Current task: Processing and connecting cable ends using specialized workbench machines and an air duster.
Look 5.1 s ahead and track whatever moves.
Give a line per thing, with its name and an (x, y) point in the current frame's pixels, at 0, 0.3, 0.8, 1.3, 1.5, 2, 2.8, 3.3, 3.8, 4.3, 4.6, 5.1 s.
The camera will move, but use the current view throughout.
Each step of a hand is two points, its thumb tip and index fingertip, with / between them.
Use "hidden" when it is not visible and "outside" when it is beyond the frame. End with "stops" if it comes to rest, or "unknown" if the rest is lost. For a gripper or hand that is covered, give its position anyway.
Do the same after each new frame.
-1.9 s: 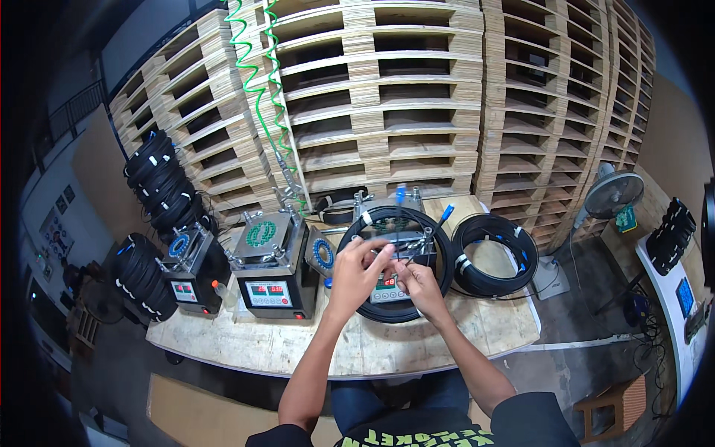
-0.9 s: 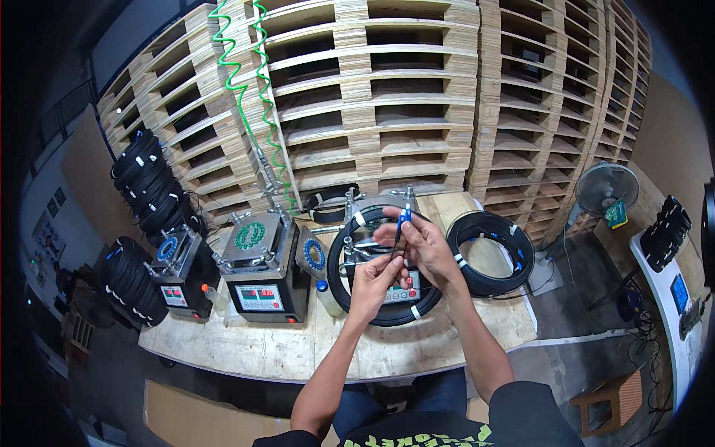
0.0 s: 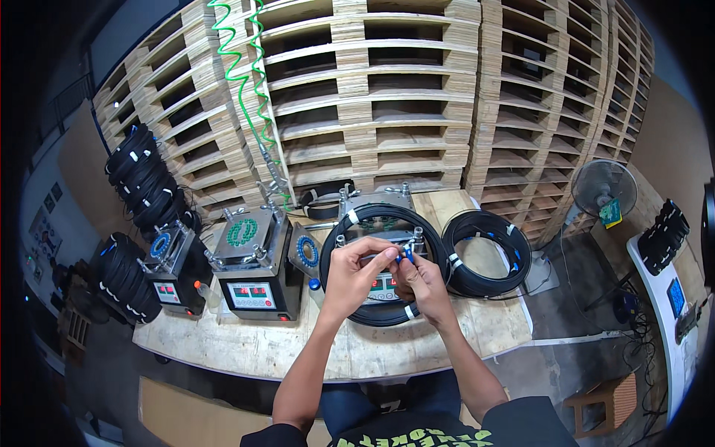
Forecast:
left hand: (393, 251)/(397, 248) (382, 250)/(387, 255) (394, 270)/(396, 261) (374, 245)/(372, 249) (377, 256)/(380, 258) (250, 262)/(253, 261) (212, 274)/(212, 267) (398, 256)/(401, 244) (364, 237)/(368, 235) (304, 218)/(312, 216) (324, 193)/(323, 198) (353, 194)/(351, 193)
right hand: (405, 259)/(394, 272) (401, 264)/(392, 278) (398, 280)/(389, 291) (392, 285)/(386, 298) (401, 277)/(391, 290) (427, 255)/(416, 262) (407, 260)/(399, 267) (409, 250)/(397, 259) (408, 251)/(398, 249) (451, 231)/(451, 226) (422, 198)/(421, 196) (397, 200)/(391, 196)

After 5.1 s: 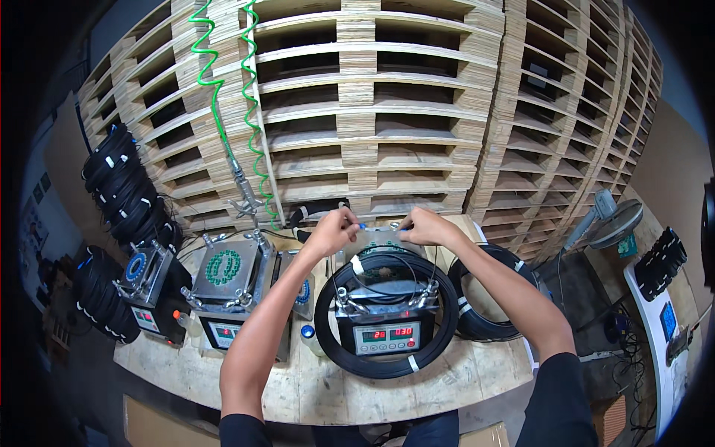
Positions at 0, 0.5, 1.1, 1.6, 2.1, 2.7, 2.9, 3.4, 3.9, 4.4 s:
left hand: (356, 225)/(353, 224) (366, 236)/(365, 235) (365, 235)/(368, 232) (367, 231)/(368, 224) (368, 237)/(373, 236) (378, 234)/(378, 233) (382, 233)/(379, 238) (363, 245)/(367, 248) (360, 221)/(367, 226) (386, 218)/(385, 231)
right hand: (406, 234)/(399, 228) (402, 238)/(399, 236) (399, 234)/(395, 232) (398, 243)/(394, 239) (401, 242)/(400, 237) (397, 240)/(399, 237) (396, 233)/(397, 242) (422, 248)/(414, 248) (451, 227)/(442, 231) (389, 228)/(400, 222)

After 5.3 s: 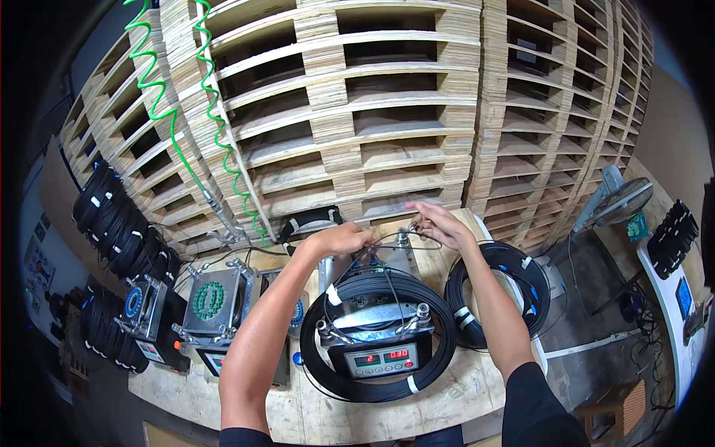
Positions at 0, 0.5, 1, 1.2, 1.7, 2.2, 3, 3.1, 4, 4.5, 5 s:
left hand: (373, 235)/(378, 243) (374, 234)/(378, 244) (376, 237)/(380, 242) (376, 236)/(381, 242) (346, 205)/(356, 226) (320, 218)/(316, 220) (329, 228)/(335, 233) (327, 228)/(333, 232) (348, 343)/(334, 333) (321, 335)/(311, 338) (325, 336)/(311, 338)
right hand: (415, 211)/(409, 213) (407, 218)/(399, 216) (407, 216)/(399, 218) (410, 221)/(401, 220) (401, 224)/(397, 222) (407, 220)/(407, 209) (446, 282)/(440, 273) stops

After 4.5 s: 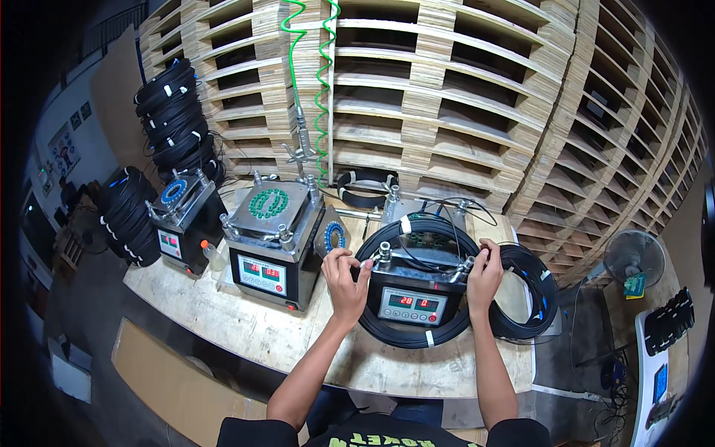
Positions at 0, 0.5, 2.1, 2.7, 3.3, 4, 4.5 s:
left hand: (369, 262)/(357, 264) (371, 265)/(356, 265) (361, 261)/(356, 244) (360, 264)/(355, 246) (367, 259)/(359, 241) (359, 268)/(356, 243) (348, 255)/(361, 265)
right hand: (486, 251)/(484, 243) (486, 251)/(483, 243) (480, 276)/(479, 282) (474, 280)/(477, 283) (423, 319)/(468, 300) (454, 314)/(483, 302) (492, 277)/(473, 276)

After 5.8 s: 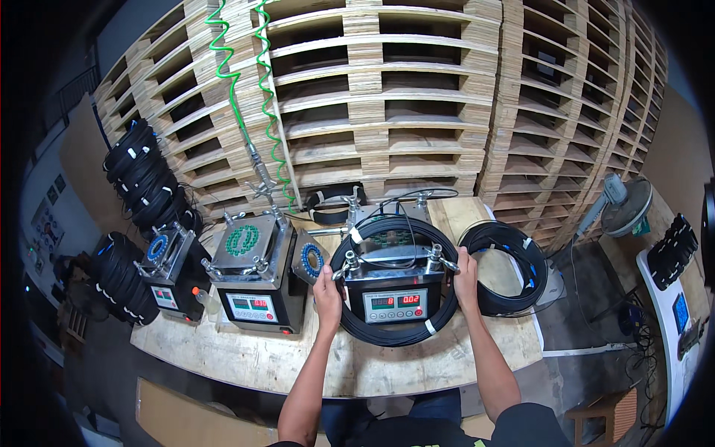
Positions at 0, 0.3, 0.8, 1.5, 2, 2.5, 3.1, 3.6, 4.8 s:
left hand: (325, 267)/(334, 259) (324, 265)/(333, 257) (328, 274)/(325, 274) (325, 213)/(327, 229) (345, 196)/(344, 204) (351, 191)/(342, 198) (352, 191)/(341, 201) (354, 191)/(348, 209) (365, 197)/(341, 202)
right hand: (464, 249)/(451, 249) (464, 253)/(451, 253) (460, 262)/(461, 255) (459, 211)/(455, 213) (430, 189)/(428, 195) (416, 207)/(412, 208) (428, 198)/(424, 203) (423, 198)/(423, 202) (424, 194)/(422, 199)

